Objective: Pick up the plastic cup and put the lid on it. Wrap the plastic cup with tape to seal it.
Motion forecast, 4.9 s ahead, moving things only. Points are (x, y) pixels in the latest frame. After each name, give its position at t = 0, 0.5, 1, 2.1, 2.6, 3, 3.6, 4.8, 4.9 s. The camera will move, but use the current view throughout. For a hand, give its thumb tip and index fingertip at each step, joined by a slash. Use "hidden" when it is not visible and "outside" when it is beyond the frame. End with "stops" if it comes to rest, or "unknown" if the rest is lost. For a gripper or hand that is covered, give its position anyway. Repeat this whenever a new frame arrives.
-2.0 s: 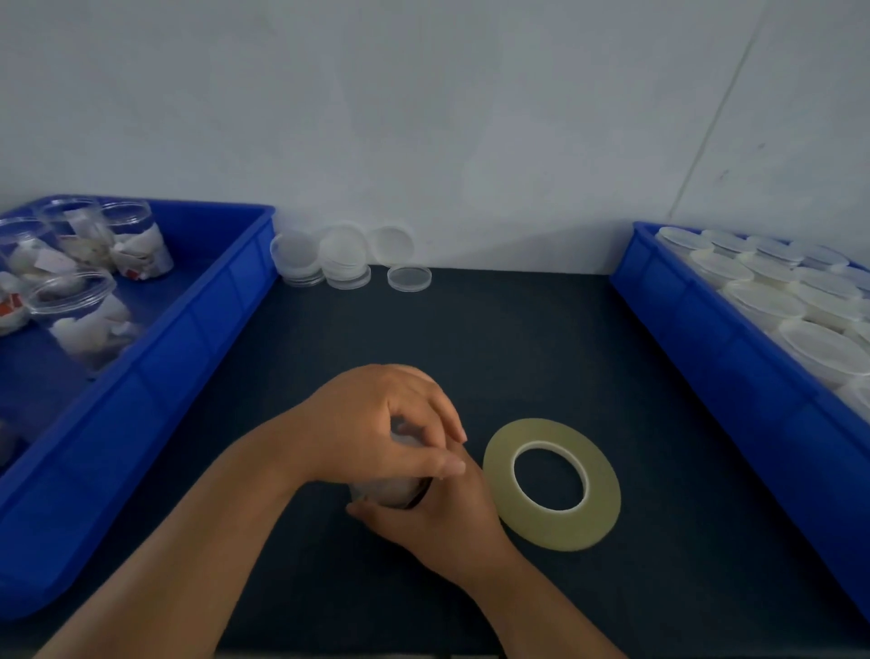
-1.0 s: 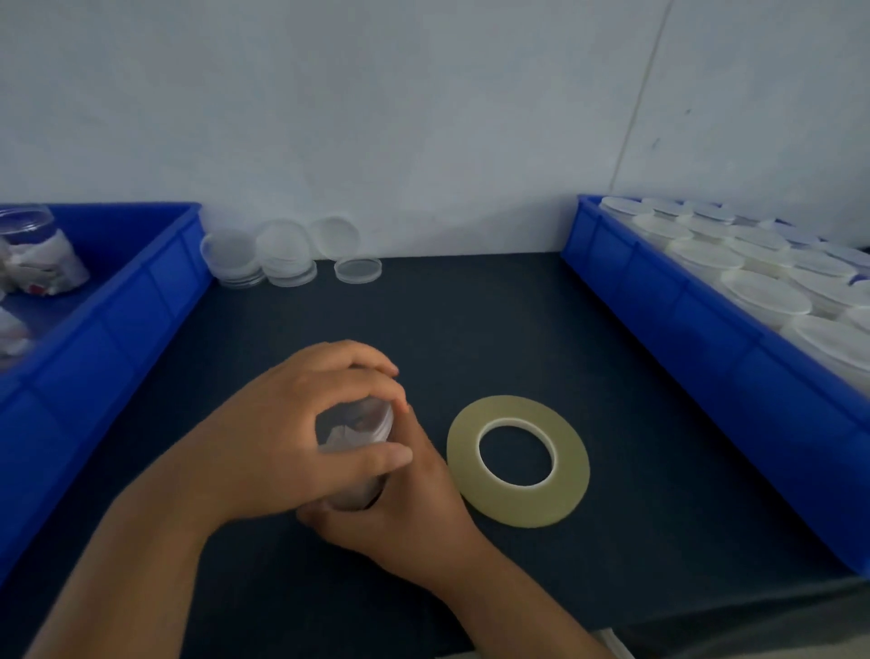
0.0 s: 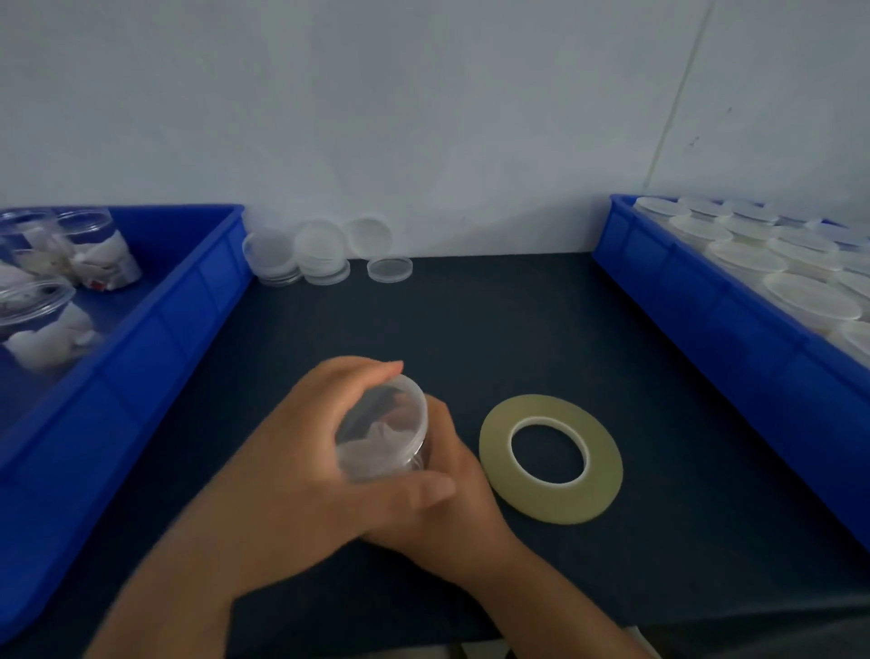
clear plastic cup with tea bags: (385, 462) (388, 446) (378, 478) (398, 481) (402, 457) (376, 519) (393, 500) (396, 487) (398, 489)
translucent plastic lid: (378, 425) (373, 399) (369, 411) (390, 413) (388, 412) (357, 451) (385, 436) (402, 423) (403, 423)
left hand: (445, 510)/(418, 364) (426, 444)/(376, 322) (401, 464)/(384, 324) (418, 470)/(407, 329) (457, 430)/(383, 337) (382, 488)/(390, 356) (427, 493)/(427, 378) (441, 461)/(450, 386) (449, 466)/(452, 390)
right hand: (341, 506)/(384, 392) (345, 486)/(392, 386) (350, 505)/(384, 400) (378, 502)/(382, 397) (354, 500)/(401, 400) (342, 546)/(366, 417) (374, 526)/(384, 411) (470, 500)/(492, 395) (519, 534)/(528, 442)

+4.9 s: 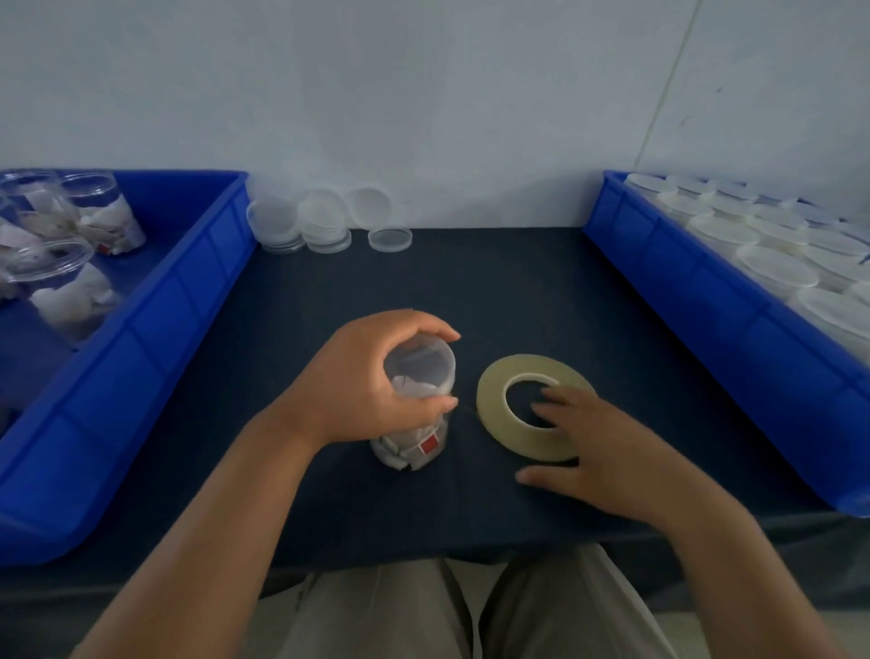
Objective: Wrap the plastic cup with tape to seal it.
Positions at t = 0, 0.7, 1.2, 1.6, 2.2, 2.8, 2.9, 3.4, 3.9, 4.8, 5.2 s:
clear plastic cup with tea bags: (412, 419) (420, 400) (420, 400) (420, 400) (433, 428) (441, 431) (441, 432) (441, 433) (422, 445) (439, 459) (424, 456)
translucent plastic lid: (415, 367) (413, 364) (413, 364) (413, 364) (426, 359) (438, 361) (439, 360) (439, 361) (426, 367) (441, 378) (424, 378)
yellowish tape roll: (537, 406) (570, 423) (559, 450) (520, 434) (517, 390) (528, 390) (528, 390) (528, 392) (521, 394) (520, 402) (509, 428)
left hand: (455, 403)/(456, 341) (548, 420)/(496, 333) (547, 421)/(531, 425) (501, 412)/(499, 408) (444, 377)/(401, 334) (487, 396)/(434, 343) (489, 397)/(431, 348) (483, 383)/(430, 348) (441, 379)/(421, 357) (480, 402)/(430, 332) (447, 371)/(408, 326)
right hand: (512, 467)/(520, 394) (553, 486)/(565, 466) (537, 495)/(544, 408) (526, 433)/(485, 422) (490, 390)/(476, 397) (491, 380)/(479, 393) (493, 381)/(481, 394) (487, 381)/(477, 391) (495, 385)/(464, 380) (476, 389)/(459, 381) (486, 423)/(476, 378)

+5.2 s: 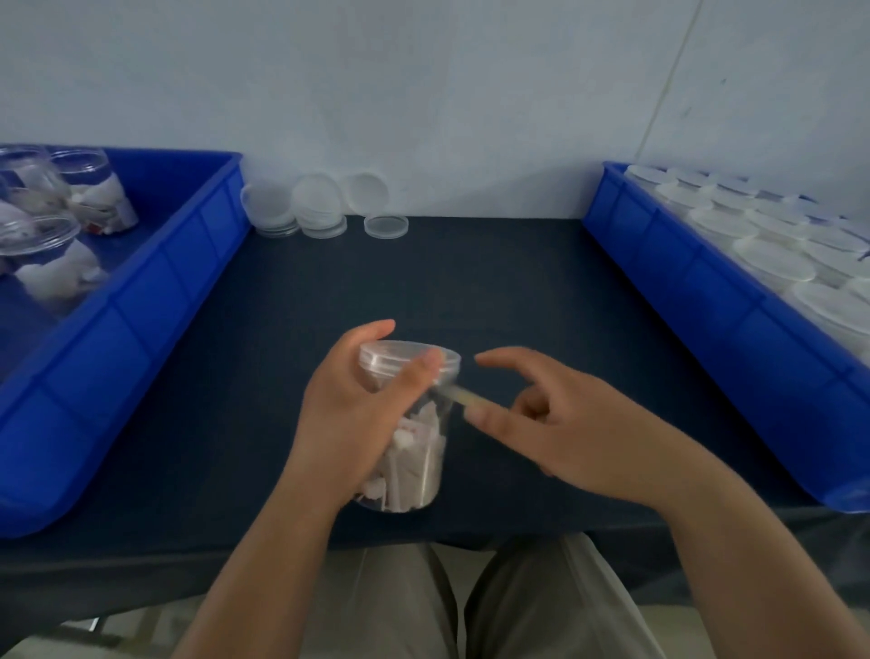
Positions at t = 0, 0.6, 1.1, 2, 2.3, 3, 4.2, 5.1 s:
clear plastic cup with tea bags: (405, 438) (386, 447) (401, 461) (404, 454) (405, 455) (403, 446) (428, 452) (416, 454)
translucent plastic lid: (409, 360) (406, 363) (425, 379) (416, 376) (419, 376) (419, 373) stops
yellowish tape roll: (492, 410) (504, 390) (508, 391) (506, 390) (504, 388) (512, 403) (516, 384) (506, 391)
left hand: (431, 352)/(395, 308) (390, 331)/(406, 334) (391, 338)/(429, 361) (417, 372)/(403, 325) (408, 364)/(411, 335) (437, 375)/(418, 341) (472, 401)/(418, 329) (428, 373)/(431, 357)
right hand: (469, 406)/(463, 362) (495, 386)/(462, 360) (478, 380)/(446, 358) (483, 397)/(469, 374) (467, 392)/(449, 361) (473, 396)/(454, 363) (462, 394)/(448, 359) (452, 394)/(445, 361)

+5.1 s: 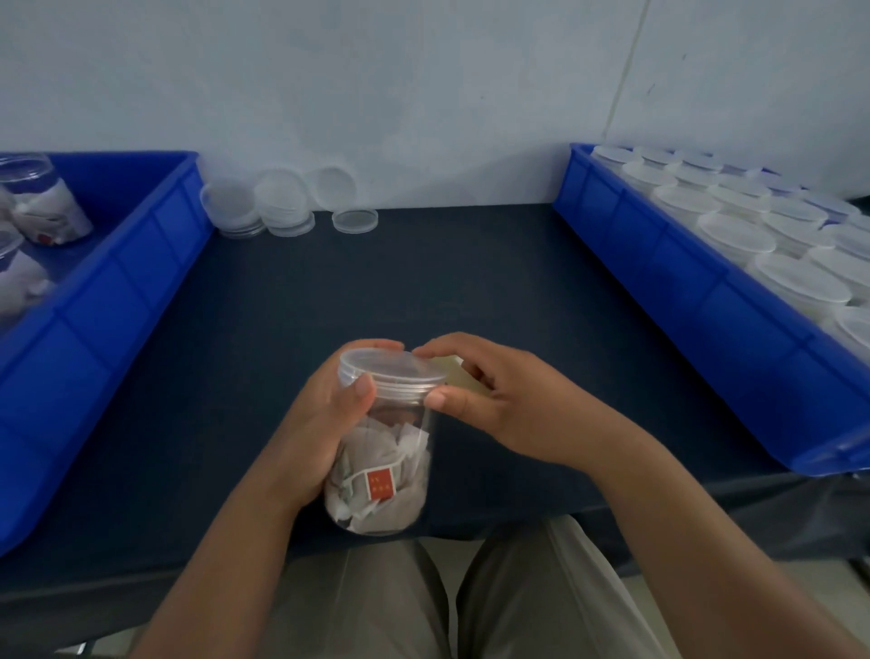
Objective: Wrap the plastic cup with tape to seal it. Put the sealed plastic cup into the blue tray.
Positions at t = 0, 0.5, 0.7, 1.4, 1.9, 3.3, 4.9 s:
clear plastic cup with tea bags: (383, 452) (381, 446) (384, 449) (377, 421) (359, 383) (382, 447) outside
translucent plastic lid: (391, 370) (389, 369) (394, 371) (380, 358) (365, 341) (377, 358) outside
yellowish tape roll: (473, 382) (475, 386) (485, 383) (531, 358) (500, 335) (495, 374) (495, 374)
left hand: (389, 369)/(398, 352) (417, 383)/(388, 345) (419, 384)/(389, 347) (432, 393)/(369, 343) (421, 372)/(354, 324) (391, 375)/(378, 345) unknown
right hand: (417, 388)/(412, 355) (431, 399)/(428, 354) (453, 400)/(456, 375) (444, 365)/(437, 369) (432, 339)/(425, 348) (410, 375)/(398, 332) outside

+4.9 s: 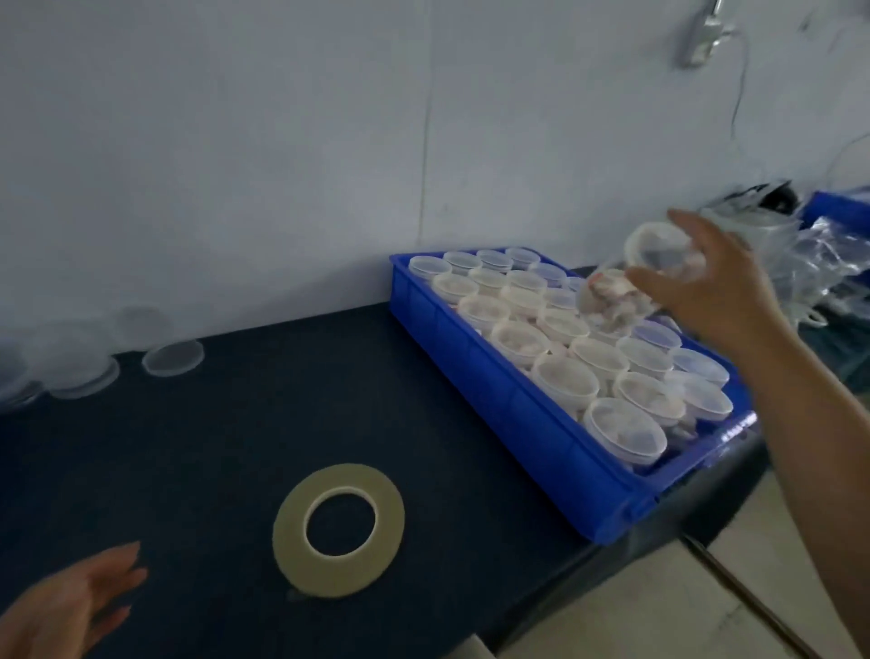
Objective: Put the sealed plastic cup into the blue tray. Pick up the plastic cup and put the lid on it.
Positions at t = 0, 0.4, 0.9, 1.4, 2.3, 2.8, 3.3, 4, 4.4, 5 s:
clear plastic cup with tea bags: (632, 283) (758, 347) hidden hidden hidden hidden (719, 401) hidden hidden hidden
translucent plastic lid: (662, 249) (780, 305) hidden hidden hidden hidden (722, 382) hidden hidden hidden
right hand: (626, 274)/(664, 217) (732, 319)/(788, 300) unknown

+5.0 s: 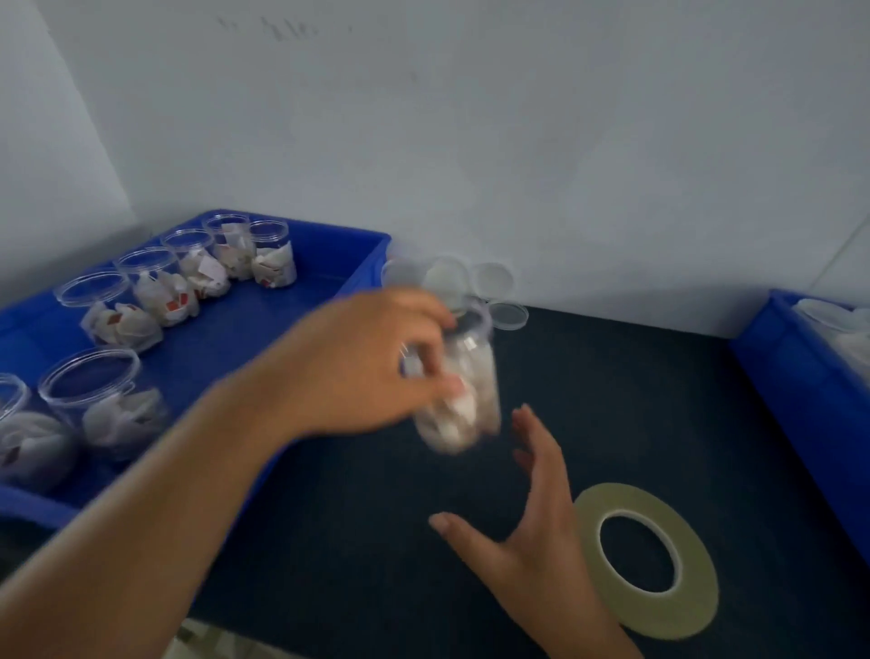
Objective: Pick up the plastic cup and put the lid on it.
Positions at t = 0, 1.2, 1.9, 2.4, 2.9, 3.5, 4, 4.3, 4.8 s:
clear plastic cup with tea bags: (453, 378) (511, 465) (502, 498) (501, 520) (510, 516) (494, 547) (507, 522) (497, 550) (508, 520)
translucent plastic lid: (507, 317) (457, 342) (489, 448) (494, 479) (507, 469) (498, 506) (503, 490) (497, 510) (495, 488)
left hand: (468, 389)/(433, 382) (470, 320)/(481, 301) (490, 410)/(512, 395) (548, 559)/(538, 461) (557, 538)/(571, 462) (551, 560)/(562, 532) (618, 566)/(546, 422) (566, 570)/(570, 534) (597, 524)/(521, 431)
right hand: (434, 519)/(512, 412) (450, 510)/(516, 426) (447, 524)/(508, 438) (454, 545)/(483, 473) (452, 534)/(499, 457) (453, 560)/(469, 487) (446, 519)/(473, 463) (441, 558)/(468, 476) (453, 516)/(469, 472)

